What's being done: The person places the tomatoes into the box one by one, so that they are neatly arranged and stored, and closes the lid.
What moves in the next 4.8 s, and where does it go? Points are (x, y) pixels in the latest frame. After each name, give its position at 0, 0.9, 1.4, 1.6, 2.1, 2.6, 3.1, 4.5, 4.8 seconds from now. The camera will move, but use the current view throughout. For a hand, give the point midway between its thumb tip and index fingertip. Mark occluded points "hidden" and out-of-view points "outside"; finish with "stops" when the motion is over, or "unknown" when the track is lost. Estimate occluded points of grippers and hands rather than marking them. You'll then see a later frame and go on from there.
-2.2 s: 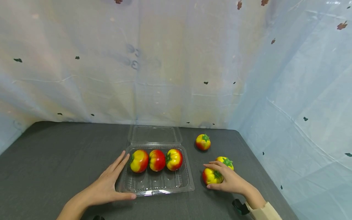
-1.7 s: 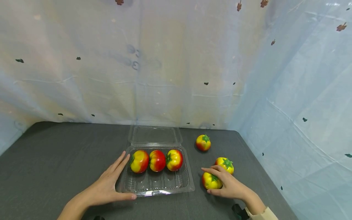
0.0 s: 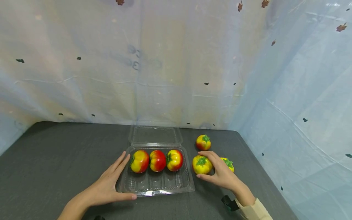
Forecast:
red and yellow tomato: (202, 164) (198, 161) (195, 160) (194, 160) (189, 160) (183, 161) (172, 165) (146, 177) (144, 178)
right hand: (195, 165) (192, 163) (190, 161) (190, 161) (186, 161) (180, 162) (170, 165) (141, 176) (141, 174)

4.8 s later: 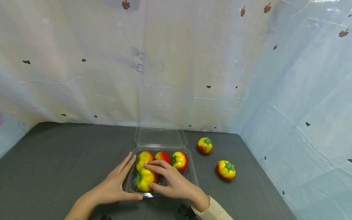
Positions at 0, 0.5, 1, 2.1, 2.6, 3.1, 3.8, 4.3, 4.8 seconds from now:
right hand: (143, 176) (140, 180) (137, 181) (141, 180) (142, 179) (138, 179) (137, 179) (136, 178) (143, 175)

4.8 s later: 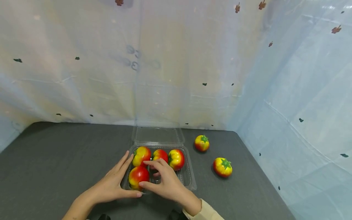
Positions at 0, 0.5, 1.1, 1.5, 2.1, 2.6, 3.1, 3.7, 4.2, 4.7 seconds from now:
right hand: (139, 173) (156, 167) (168, 165) (178, 164) (190, 161) (200, 160) (209, 160) (213, 163) (215, 164) (216, 165)

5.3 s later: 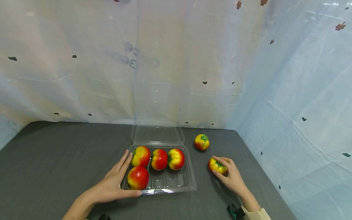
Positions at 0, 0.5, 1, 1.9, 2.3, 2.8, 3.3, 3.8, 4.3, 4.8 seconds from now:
red and yellow tomato: (218, 166) (213, 165) (208, 161) (196, 157) (191, 158) (185, 160) (178, 163) (173, 166) (169, 168) (166, 172)
right hand: (211, 165) (206, 165) (202, 162) (191, 156) (186, 156) (180, 158) (175, 163) (169, 166) (167, 167) (163, 170)

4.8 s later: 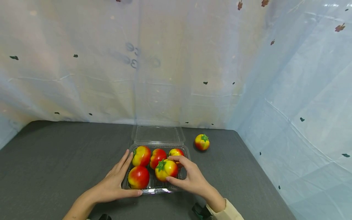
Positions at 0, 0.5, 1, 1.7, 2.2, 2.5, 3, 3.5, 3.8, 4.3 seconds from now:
red and yellow tomato: (167, 171) (164, 175) (162, 177) (159, 177) stops
right hand: (164, 170) (160, 173) (158, 176) (152, 176) (157, 173) (162, 170) (169, 168) (176, 164) (180, 161) (185, 157)

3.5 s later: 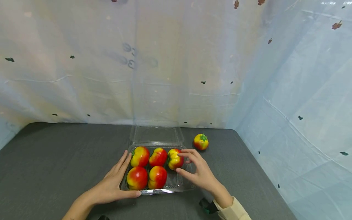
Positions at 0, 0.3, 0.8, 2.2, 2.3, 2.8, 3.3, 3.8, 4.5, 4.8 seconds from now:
right hand: (175, 164) (179, 161) (183, 157) (193, 151) (194, 151) (197, 146) (197, 144) (196, 143) (195, 144) (195, 146)

